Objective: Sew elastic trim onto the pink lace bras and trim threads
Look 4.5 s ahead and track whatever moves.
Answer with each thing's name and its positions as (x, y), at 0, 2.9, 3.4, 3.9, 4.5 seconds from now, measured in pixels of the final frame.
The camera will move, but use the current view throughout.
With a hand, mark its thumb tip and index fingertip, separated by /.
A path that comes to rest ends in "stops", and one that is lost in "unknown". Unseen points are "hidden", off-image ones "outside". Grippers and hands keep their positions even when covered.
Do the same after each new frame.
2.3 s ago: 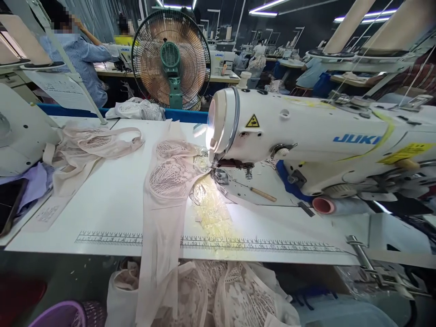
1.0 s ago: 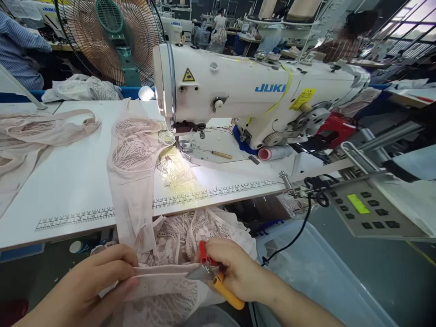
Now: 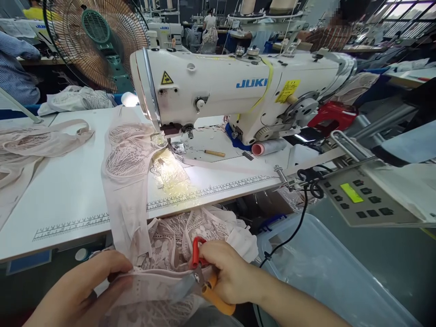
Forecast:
red and orange handled scissors: (202, 282) hidden (193, 289) (190, 294) (205, 281)
pink lace bra: (155, 298) outside (134, 313) (170, 316) (179, 299)
left hand: (129, 274)/(128, 276) outside (100, 286)/(100, 278) (159, 311)/(170, 299) (170, 279)/(179, 279)

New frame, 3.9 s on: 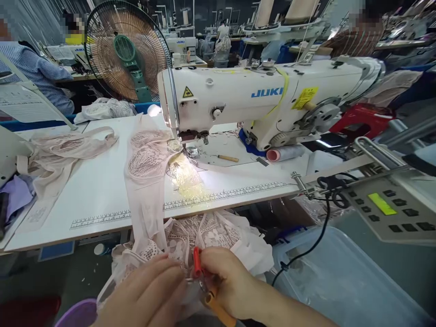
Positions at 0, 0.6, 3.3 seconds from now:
red and orange handled scissors: (205, 290) (220, 279) (278, 256)
pink lace bra: (187, 307) (195, 293) (193, 297)
left hand: (178, 300)/(188, 291) (186, 274)/(194, 276) unknown
right hand: (203, 292)/(215, 284) (221, 281)/(227, 276) (253, 259)/(258, 259)

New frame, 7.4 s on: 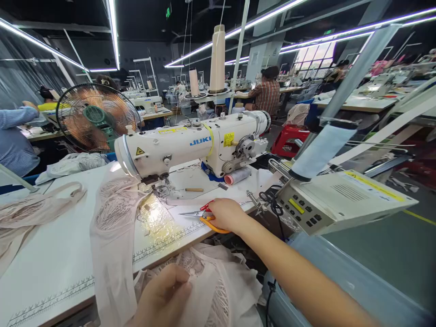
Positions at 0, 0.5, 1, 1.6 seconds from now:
red and orange handled scissors: (205, 216) (192, 212) stops
pink lace bra: (208, 295) outside outside outside
left hand: (190, 280)/(188, 291) (181, 297)/(178, 293) outside outside
right hand: (208, 219)/(212, 215) (179, 305)/(180, 302) (244, 300)/(246, 302) outside/(198, 318)

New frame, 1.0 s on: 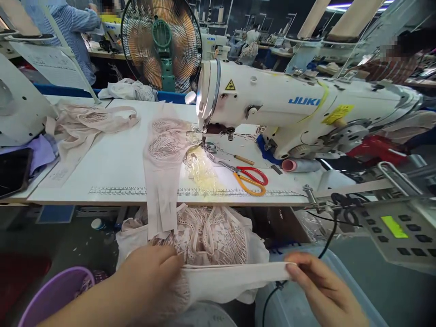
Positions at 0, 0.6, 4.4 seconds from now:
pink lace bra: (201, 284) (213, 285) (177, 260)
left hand: (169, 267)/(179, 268) (191, 270)/(188, 283) (167, 243)/(173, 226)
right hand: (289, 266)/(286, 268) (244, 283)/(242, 257) (191, 250)/(186, 249)

